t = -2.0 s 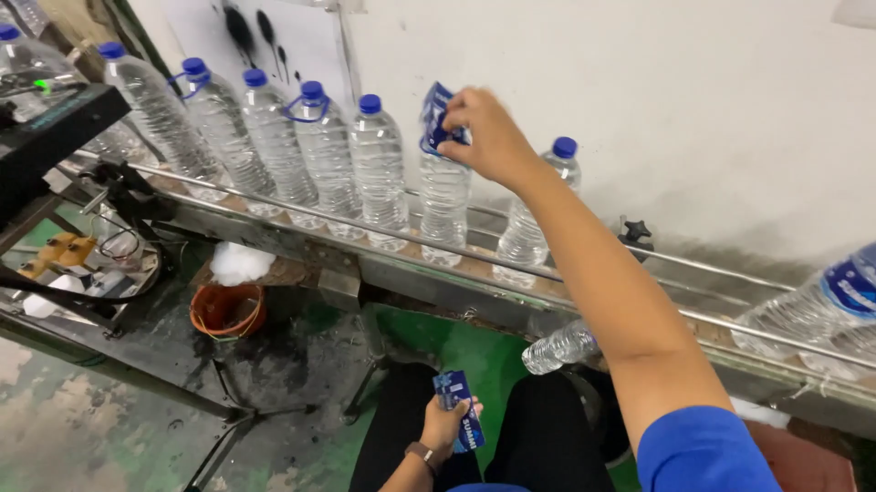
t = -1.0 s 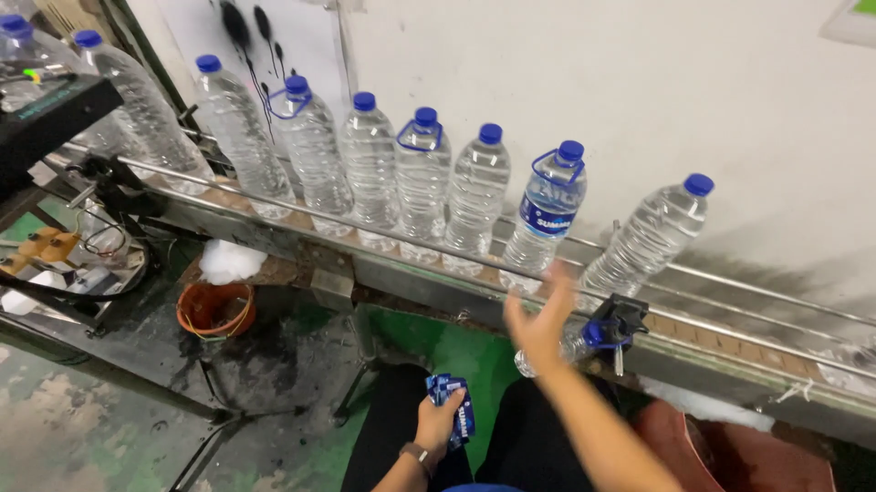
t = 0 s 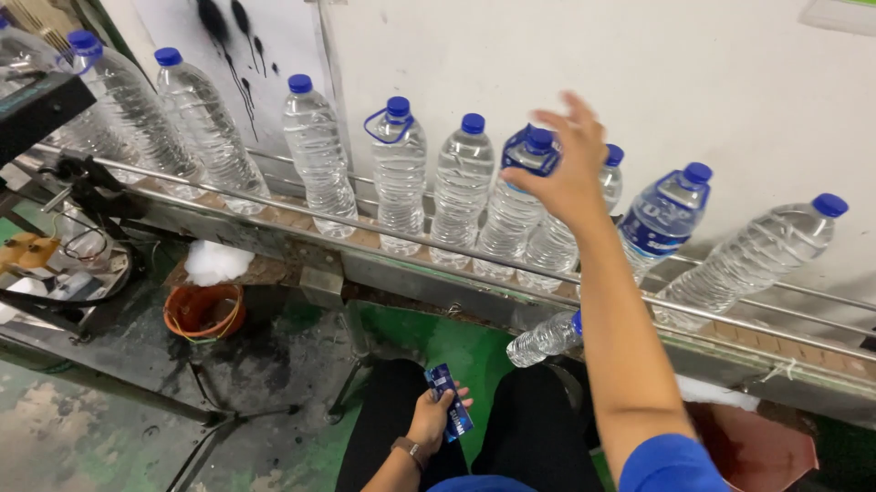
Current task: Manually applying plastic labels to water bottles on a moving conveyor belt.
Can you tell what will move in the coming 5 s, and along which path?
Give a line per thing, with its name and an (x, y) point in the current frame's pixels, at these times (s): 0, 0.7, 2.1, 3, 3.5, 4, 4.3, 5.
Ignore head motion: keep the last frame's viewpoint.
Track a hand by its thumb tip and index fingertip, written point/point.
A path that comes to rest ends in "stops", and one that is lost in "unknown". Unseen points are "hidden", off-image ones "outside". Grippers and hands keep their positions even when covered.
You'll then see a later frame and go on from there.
blue plastic sleeve label: (528, 154) (603, 214) outside outside outside outside hidden hidden
blue plastic sleeve label: (449, 400) (463, 397) (728, 193) outside stops
stack of blue plastic labels: hidden hidden hidden hidden hidden hidden (604, 449) (505, 361)
left hand: (451, 389)/(458, 384) (461, 381)/(465, 395) (495, 332)/(496, 307) (465, 414)/(477, 405) (453, 419)/(474, 403) (498, 425)/(513, 416) (597, 477)/(608, 447) (533, 359)/(531, 356)
right hand: (498, 170)/(528, 119) (558, 231)/(650, 188) (621, 215)/(710, 154) unknown

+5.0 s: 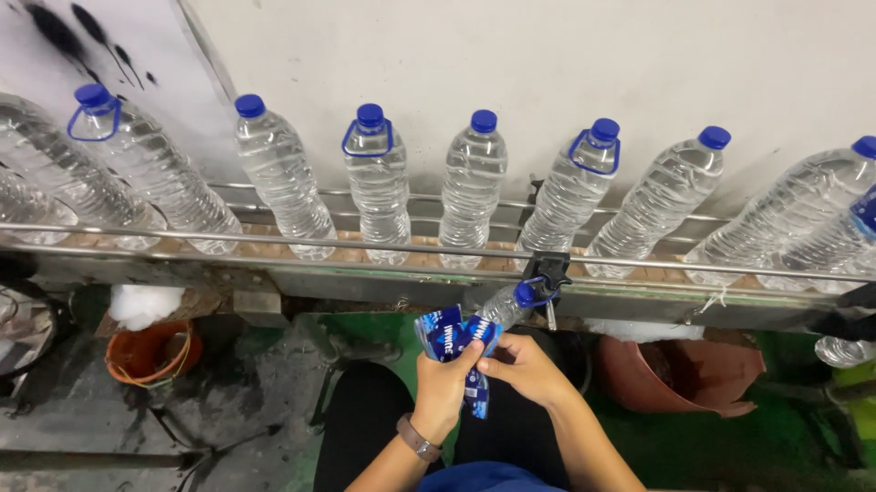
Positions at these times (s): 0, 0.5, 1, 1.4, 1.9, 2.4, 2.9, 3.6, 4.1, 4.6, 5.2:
stack of blue plastic labels: (452, 348) (434, 331) (456, 348) (457, 353) (457, 339) (442, 321) (440, 323) (433, 328) (440, 333) (438, 332) (432, 325)
blue plastic sleeve label: (480, 335) (490, 343) (506, 136) (565, 156) (644, 172) (517, 278) (483, 312) (492, 258) (529, 160) (582, 188) (652, 215)
left hand: (478, 341)/(476, 338) (465, 333)/(461, 333) (468, 338)/(467, 337) (468, 347)/(461, 342) (468, 335)/(465, 323) (467, 315)/(465, 302) (472, 308)/(462, 297) (460, 317)/(452, 305) (452, 325)/(452, 312) (461, 328)/(447, 306) (468, 322)/(450, 306)
right hand: (479, 362)/(467, 348) (506, 336)/(513, 355) (485, 157)/(492, 136) (532, 187)/(585, 108) (643, 159)/(649, 146) (516, 283)/(517, 270) (524, 339)/(503, 310) (499, 265)/(518, 261) (530, 155)/(551, 109) (559, 201)/(665, 154) (469, 338)/(466, 326)

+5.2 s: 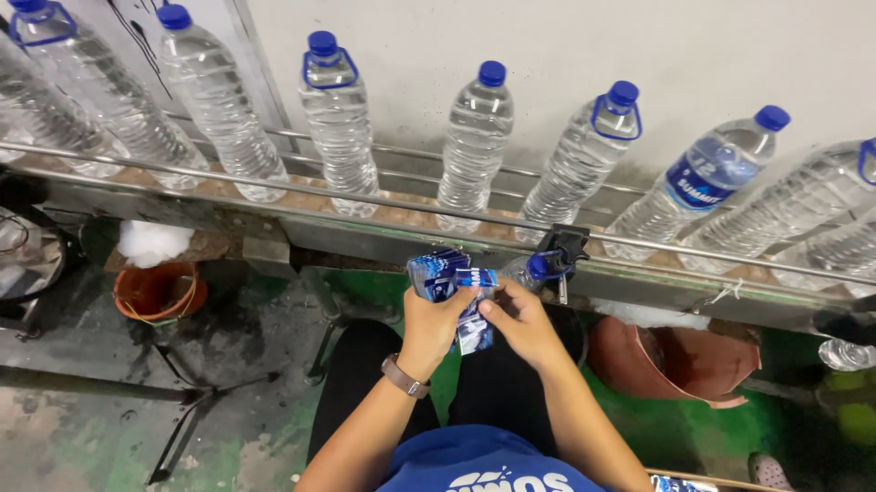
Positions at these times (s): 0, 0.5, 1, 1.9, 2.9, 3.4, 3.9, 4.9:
stack of blue plastic labels: (445, 287) (438, 294) (435, 296) (423, 312) (388, 290) (384, 311) (393, 299) (405, 315)
blue plastic sleeve label: (476, 303) (476, 254) (471, 283) (572, 28) (617, 158) stops
blue plastic sleeve label: hidden hidden hidden hidden (408, 274) (368, 44) (757, 188) (757, 188)
left hand: (481, 288)/(464, 270) (473, 286)/(466, 271) (468, 281)/(458, 271) (437, 300)/(445, 287) (414, 270)/(408, 275) (401, 294)/(398, 284) (405, 283)/(399, 278) (422, 302)/(416, 294)
right hand: (480, 304)/(478, 292) (483, 288)/(486, 284) (477, 296)/(478, 268) (505, 98)/(512, 90) (430, 282)/(434, 288) (401, 90)/(419, 44) (437, 195)/(509, 137) (459, 137)/(500, 35)

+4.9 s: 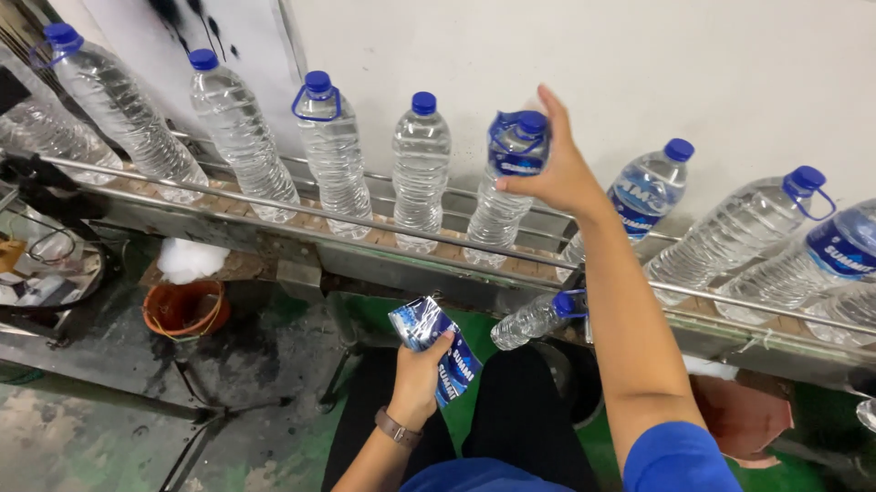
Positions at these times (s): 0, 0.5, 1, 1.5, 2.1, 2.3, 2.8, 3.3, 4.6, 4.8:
stack of blue plastic labels: (434, 344) (446, 337) (433, 342) (437, 351) (432, 348) (413, 347) (429, 387) (436, 401) (431, 383) (436, 387)
blue plastic sleeve label: (517, 146) (671, 209) (671, 209) (671, 209) (671, 209) (671, 209) hidden hidden hidden hidden
blue plastic sleeve label: hidden hidden (510, 156) (505, 145) (590, 192) stops
blue plastic sleeve label: hidden hidden hidden hidden hidden (449, 335) (385, 109) (470, 145) (644, 202) (644, 202)
blue plastic sleeve label: hidden hidden hidden hidden hidden hidden hidden hidden (451, 363) (494, 163)
left hand: (451, 332)/(445, 324) (462, 326)/(456, 321) (450, 323)/(456, 323) (452, 338)/(453, 333) (448, 330)/(443, 325) (431, 327)/(435, 319) (445, 376)/(439, 371) (443, 393)/(442, 387) (447, 369)/(450, 380) (450, 377)/(451, 377)
right hand: (497, 178)/(538, 89) (532, 232)/(620, 188) (489, 193)/(492, 192) (480, 178)/(532, 90) (498, 266)/(553, 221) (446, 340)/(442, 332) (398, 133)/(407, 110) (453, 170)/(507, 99) (458, 369)/(451, 365) (473, 207)/(473, 190)

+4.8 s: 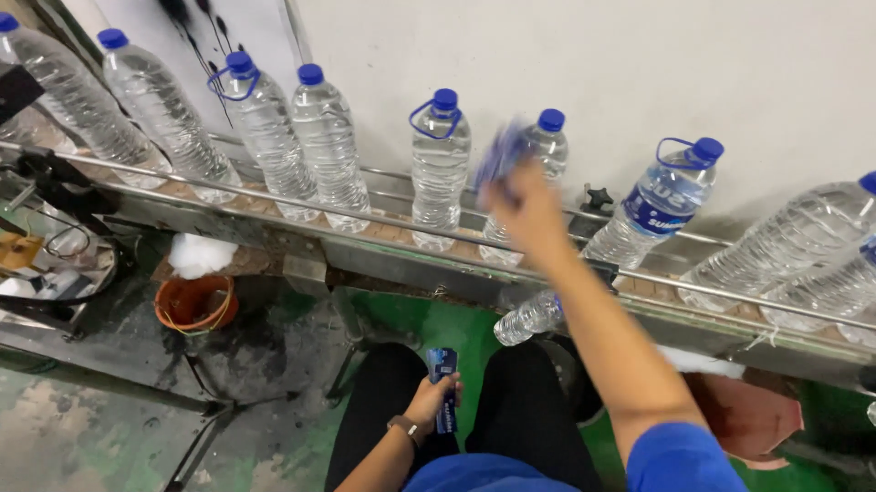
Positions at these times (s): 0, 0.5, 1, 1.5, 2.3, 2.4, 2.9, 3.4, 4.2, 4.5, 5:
blue plastic sleeve label: (501, 161) (501, 135) (559, 194) (730, 220) (730, 220) (730, 220) (730, 220) (730, 220) hidden hidden hidden
blue plastic sleeve label: hidden hidden hidden (466, 332) (533, 150) (548, 148) (653, 189) stops
blue plastic sleeve label: hidden hidden hidden hidden hidden hidden hidden hidden (547, 123) (588, 159) (634, 198)
right hand: (481, 206)/(482, 189) (479, 169)/(514, 88) (525, 224)/(602, 181) (468, 332)/(462, 327) (499, 167)/(568, 91) (511, 168)/(593, 97) (539, 247)/(605, 220) (462, 375)/(461, 355) (508, 146)/(535, 106) (541, 176)/(624, 129) (576, 216)/(659, 188)

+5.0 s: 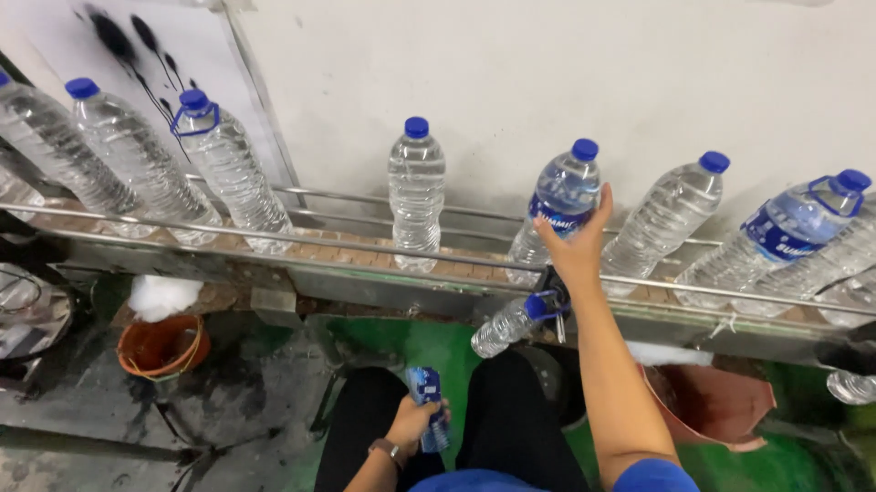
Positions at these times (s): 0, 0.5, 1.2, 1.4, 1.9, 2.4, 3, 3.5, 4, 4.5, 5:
blue plastic sleeve label: (563, 205) (702, 227) (702, 227) (702, 227) (702, 227) (702, 227) hidden hidden hidden hidden hidden
blue plastic sleeve label: hidden hidden (430, 384) (415, 262) (369, 165) (469, 206) (618, 220) stops
blue plastic sleeve label: hidden hidden hidden hidden hidden hidden (402, 348) (395, 154) (475, 204) (559, 202) (559, 202)
left hand: (441, 403)/(440, 395) (444, 400)/(438, 392) (425, 380)/(434, 395) (429, 379)/(435, 390) (428, 389)/(426, 388) (425, 389)/(424, 391) (425, 381)/(434, 387) (427, 388)/(430, 389) (429, 393)/(430, 387) (437, 392)/(434, 391) (432, 379)/(435, 389)
right hand: (534, 222)/(609, 189) (450, 380)/(457, 356) (439, 378)/(439, 381) (432, 271)/(446, 244) (420, 179)/(449, 102) (475, 222)/(547, 167) (421, 353)/(418, 351) (427, 169)/(449, 120) (481, 228)/(544, 194) (448, 376)/(449, 357) (440, 385)/(445, 393)

